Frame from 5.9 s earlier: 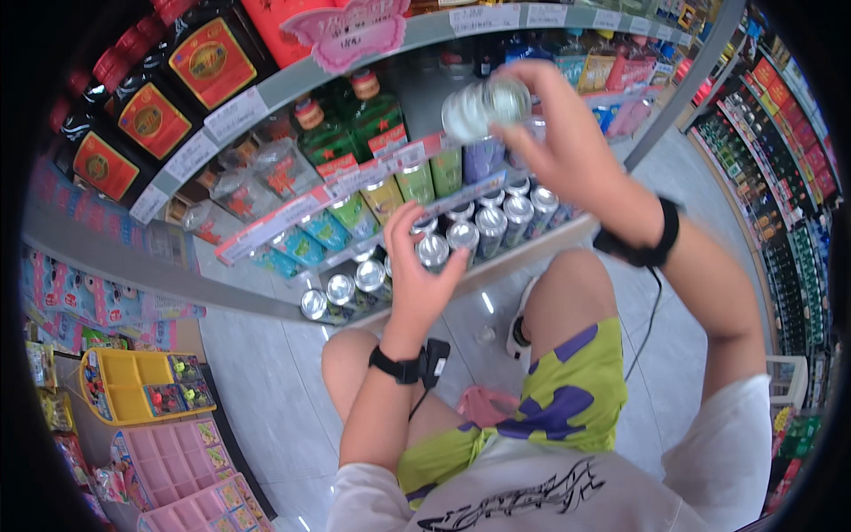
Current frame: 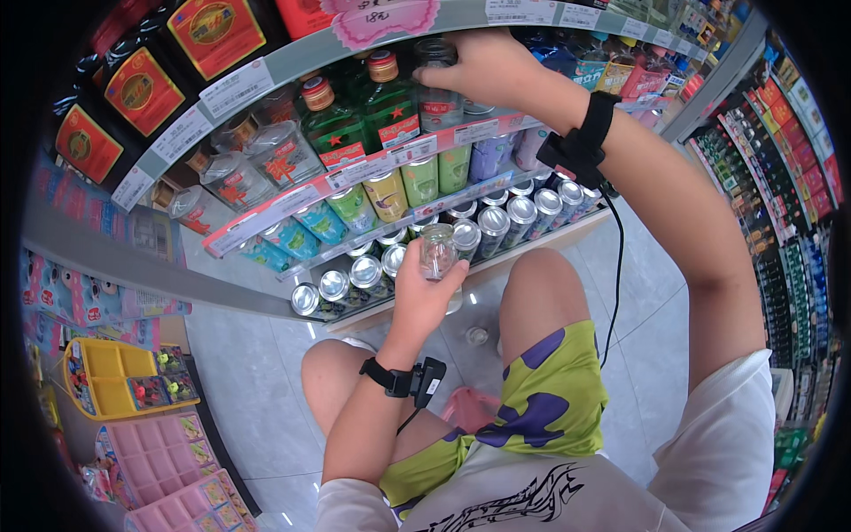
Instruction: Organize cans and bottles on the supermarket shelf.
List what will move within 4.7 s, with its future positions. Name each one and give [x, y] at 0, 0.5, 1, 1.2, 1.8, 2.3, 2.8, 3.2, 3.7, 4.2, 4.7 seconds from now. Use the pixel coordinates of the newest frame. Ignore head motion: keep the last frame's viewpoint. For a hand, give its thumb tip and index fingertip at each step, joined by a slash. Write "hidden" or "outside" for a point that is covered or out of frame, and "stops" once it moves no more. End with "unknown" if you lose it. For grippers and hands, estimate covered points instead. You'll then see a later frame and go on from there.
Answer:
small clear glass liquor bottle: [439, 262] [445, 261] [441, 271] [446, 273] [449, 274] [434, 266] [442, 263] [442, 260] [447, 260] [442, 266] [452, 279]
small clear glass liquor bottle: [439, 90] [433, 89] [426, 80] [435, 72] [421, 73] [427, 82] [419, 81] [431, 89] [423, 67] hidden hidden
left hand: [467, 260]/[448, 241] [468, 260]/[449, 243] [467, 278]/[449, 261] [471, 278]/[453, 262] [474, 284]/[456, 260] [463, 272]/[440, 253] [470, 270]/[447, 250] [470, 264]/[449, 244] [473, 266]/[454, 249] [468, 271]/[446, 255] [468, 287]/[445, 269]
right hand: [424, 74]/[441, 44] [418, 77]/[430, 32] [433, 68]/[427, 40] [442, 49]/[429, 48] [388, 29]/[377, 18] [422, 50]/[418, 42] [405, 45]/[404, 33] [424, 73]/[428, 47] [440, 76]/[435, 68] [423, 58]/[414, 41] [407, 29]/[399, 20]

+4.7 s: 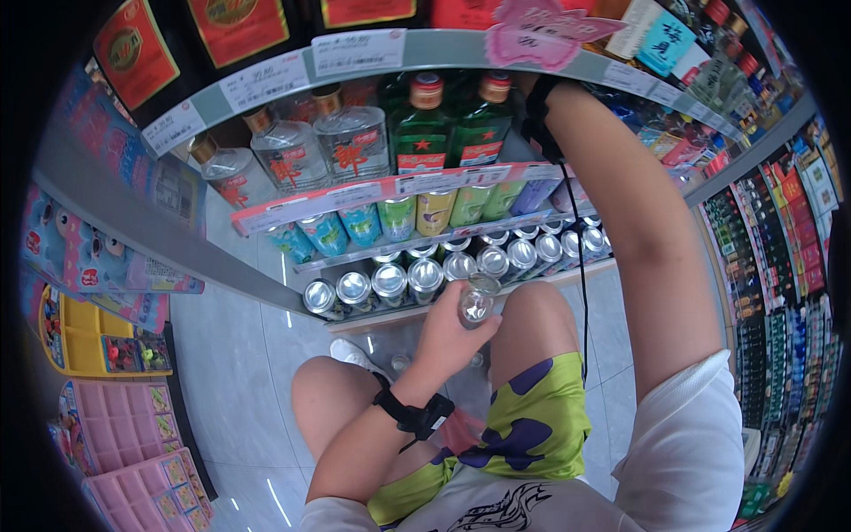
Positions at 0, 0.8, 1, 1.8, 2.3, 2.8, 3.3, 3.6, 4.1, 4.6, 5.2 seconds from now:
small clear glass liquor bottle: [477, 305] [455, 333] [457, 332] [463, 323] [456, 320] [457, 318] [456, 297] [472, 283] [506, 244] [527, 118] hidden
small clear glass liquor bottle: [531, 135] [531, 135] [531, 135] [531, 135] [531, 135] [538, 132] [545, 130] [568, 117] stops
left hand: [493, 315]/[472, 294] [474, 342]/[456, 316] [476, 342]/[459, 316] [480, 332]/[461, 310] [480, 334]/[458, 310] [483, 329]/[464, 312] [483, 310]/[462, 291] [463, 255]/[477, 249] [455, 245]/[466, 221] [447, 239]/[467, 246] [387, 241]/[417, 251]
right hand: [476, 50]/[469, 38] [459, 34]/[454, 26] [458, 32]/[452, 24] [469, 37]/[460, 27] [510, 53]/[499, 39] [474, 55]/[463, 43] [497, 77]/[488, 57] [540, 225]/[536, 196] [513, 252]/[517, 222] [520, 124]/[541, 93] [532, 184]/[548, 143]

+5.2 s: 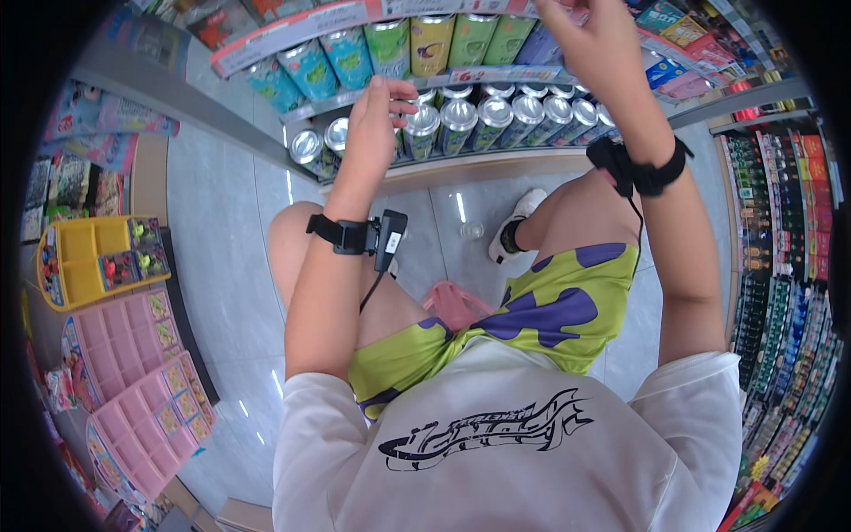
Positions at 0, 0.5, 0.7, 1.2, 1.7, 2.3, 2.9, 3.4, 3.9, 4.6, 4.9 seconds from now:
small clear glass liquor bottle: [472, 231] [472, 231] [472, 231] [483, 232] [474, 229] [472, 231] [448, 214] [527, 160] outside outside outside
small clear glass liquor bottle: [399, 229] [399, 229] [399, 229] [414, 230] [390, 243] [377, 250] [402, 235] [450, 229] [446, 178] [438, 185] [436, 188]
left hand: [377, 71]/[412, 88] [412, 178]/[412, 179] [399, 244]/[389, 247] [415, 256]/[414, 234] [393, 264]/[393, 260] [385, 269]/[382, 262] [394, 238]/[397, 232] [455, 224]/[453, 202] [453, 165]/[434, 145] [445, 174]/[429, 154] [445, 178]/[428, 157]
right hand: [540, 16]/outside [470, 214]/[470, 214] [472, 233]/[468, 219] [474, 239]/[475, 239] [463, 247]/[458, 242] [461, 244]/[457, 240] [454, 227]/[453, 224] [518, 160]/[529, 135] outside outside outside

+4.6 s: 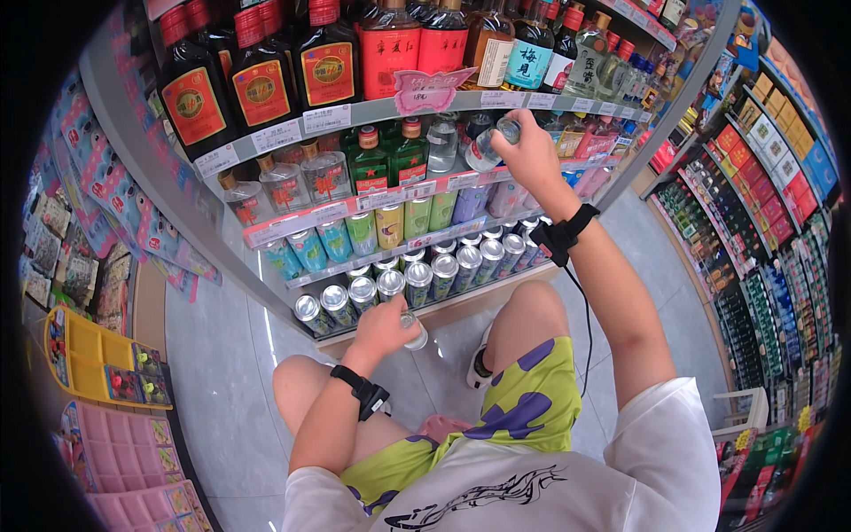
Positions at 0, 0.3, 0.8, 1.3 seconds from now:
right hand: [495, 133]/[509, 119] [490, 132]/[507, 117] [486, 132]/[501, 116] [450, 211]/[455, 191]

